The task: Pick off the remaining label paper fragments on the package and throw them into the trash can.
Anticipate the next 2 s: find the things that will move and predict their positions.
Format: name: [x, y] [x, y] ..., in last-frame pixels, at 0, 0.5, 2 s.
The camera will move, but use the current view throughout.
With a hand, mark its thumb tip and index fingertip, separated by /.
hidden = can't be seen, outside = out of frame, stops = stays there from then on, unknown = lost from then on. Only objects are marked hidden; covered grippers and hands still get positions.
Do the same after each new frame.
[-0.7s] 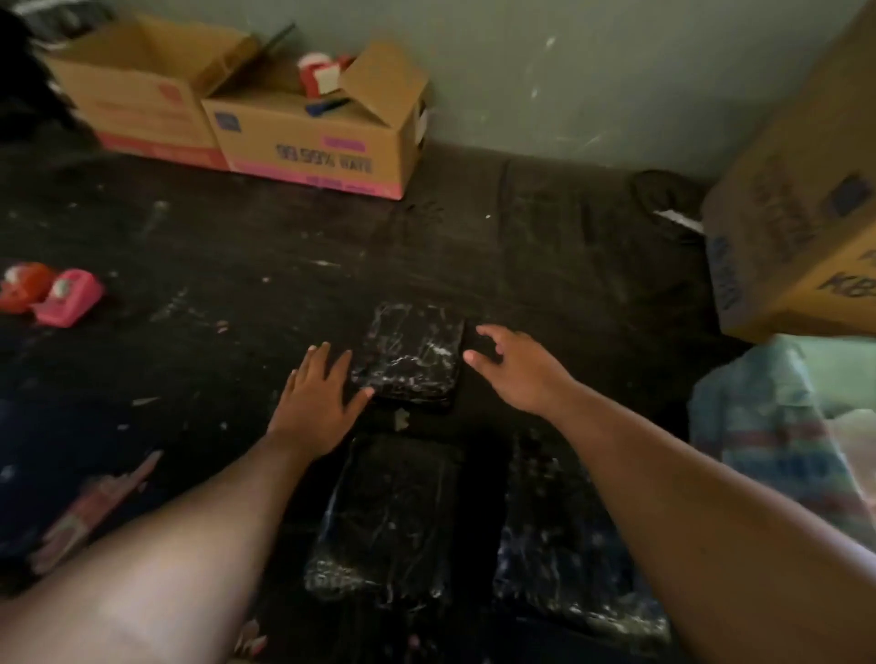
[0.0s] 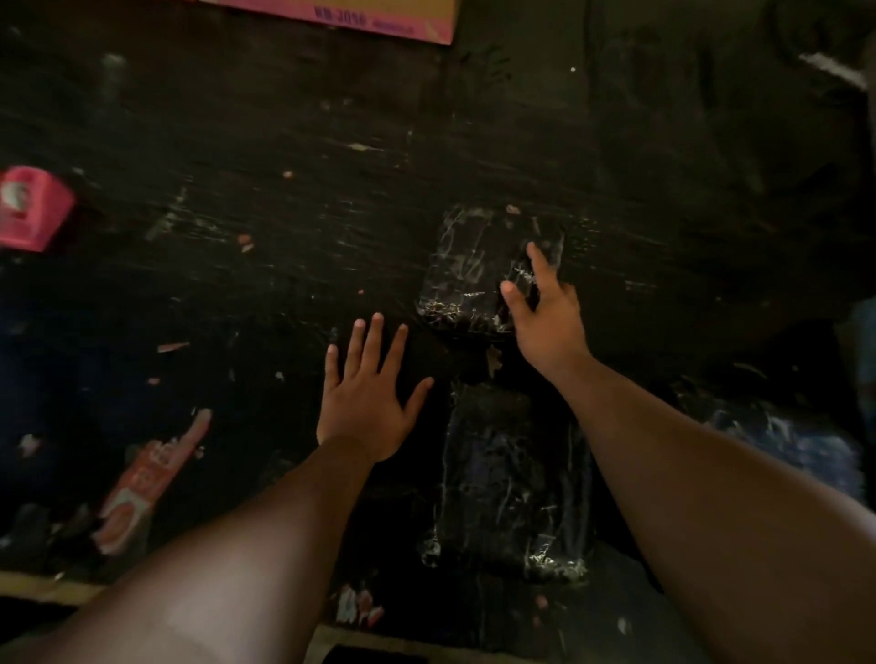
small black plastic-wrapped package: [489, 270] [531, 328] [527, 513]
left hand: [426, 375]/[398, 322] [424, 399]/[406, 344] [414, 495]/[398, 433]
right hand: [509, 277]/[536, 240] [577, 329]/[597, 287] [578, 508]/[596, 448]

